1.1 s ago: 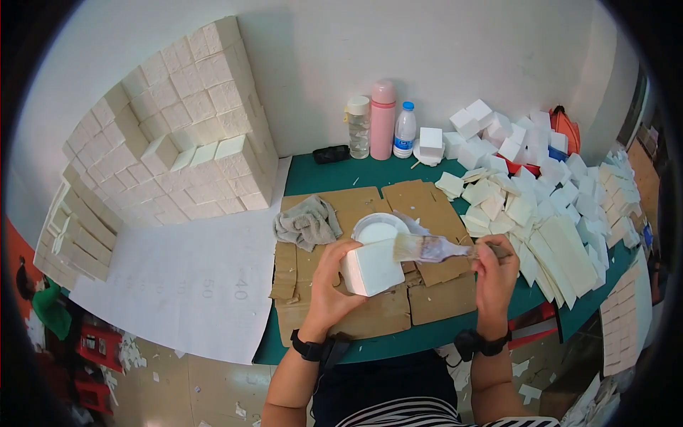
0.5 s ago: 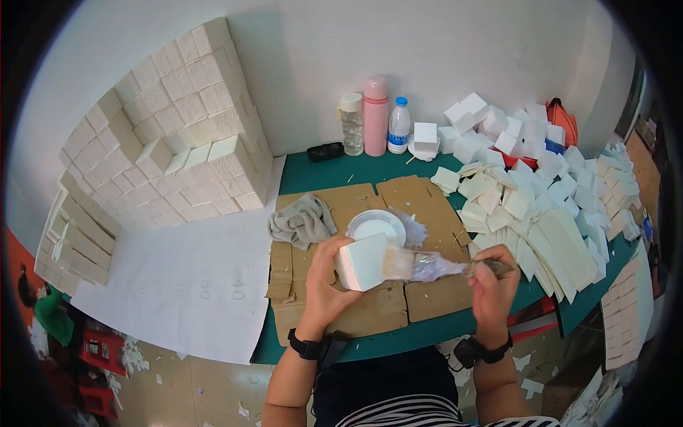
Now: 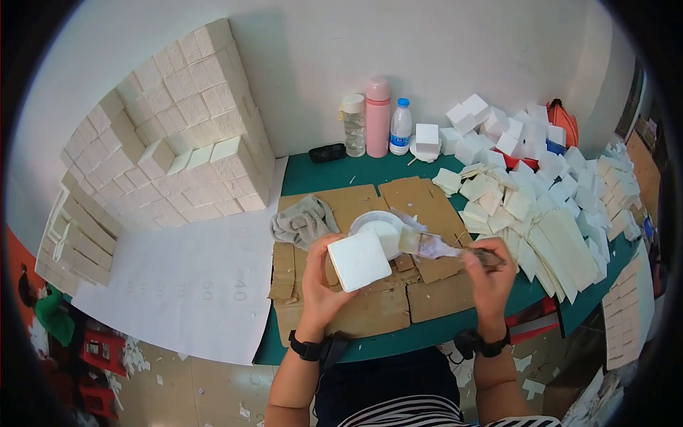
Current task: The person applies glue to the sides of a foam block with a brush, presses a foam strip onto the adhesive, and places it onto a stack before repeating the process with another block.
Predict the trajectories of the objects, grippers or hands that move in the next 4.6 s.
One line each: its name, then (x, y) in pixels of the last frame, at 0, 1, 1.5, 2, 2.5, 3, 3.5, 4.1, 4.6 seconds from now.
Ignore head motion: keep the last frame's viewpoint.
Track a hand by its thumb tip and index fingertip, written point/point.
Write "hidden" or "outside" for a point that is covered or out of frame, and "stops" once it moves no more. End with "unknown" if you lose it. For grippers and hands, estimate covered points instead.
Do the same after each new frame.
white foam block: (359, 260) (315, 243) (315, 246) (321, 251) (320, 246) (332, 251) stops
glue brush: (441, 249) (416, 245) (431, 230) (400, 246) (363, 266) (402, 255) (414, 246) (406, 248) (399, 260)
left hand: (368, 286)/(340, 240) (298, 258)/(309, 226) (296, 254)/(311, 230) (299, 252)/(324, 231) (298, 251)/(326, 232) (308, 251)/(336, 233) stops
right hand: (473, 253)/(478, 248) (441, 251)/(443, 243) (467, 238)/(462, 233) (427, 259)/(433, 248) (400, 308)/(398, 296) (446, 258)/(443, 250) (445, 258)/(450, 246) (445, 258)/(448, 248) (436, 269)/(440, 258)

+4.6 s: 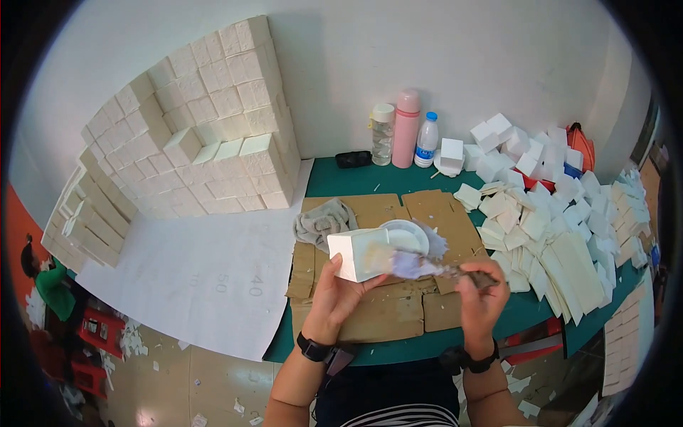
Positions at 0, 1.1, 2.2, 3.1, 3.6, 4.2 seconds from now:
white foam block: (359, 254) (343, 245) (353, 248) stops
glue brush: (424, 268) (435, 247) (426, 254) (423, 268) (408, 285) (401, 291)
left hand: (339, 251)/(361, 235) (327, 249)/(342, 235) (333, 248)/(357, 236) (331, 249)/(355, 235) (332, 250)/(351, 234) (332, 250)/(347, 232)
right hand: (458, 279)/(462, 268) (456, 259)/(460, 252) (460, 267)/(465, 256) (449, 286)/(457, 278) (433, 305)/(440, 297) (428, 311)/(435, 303)

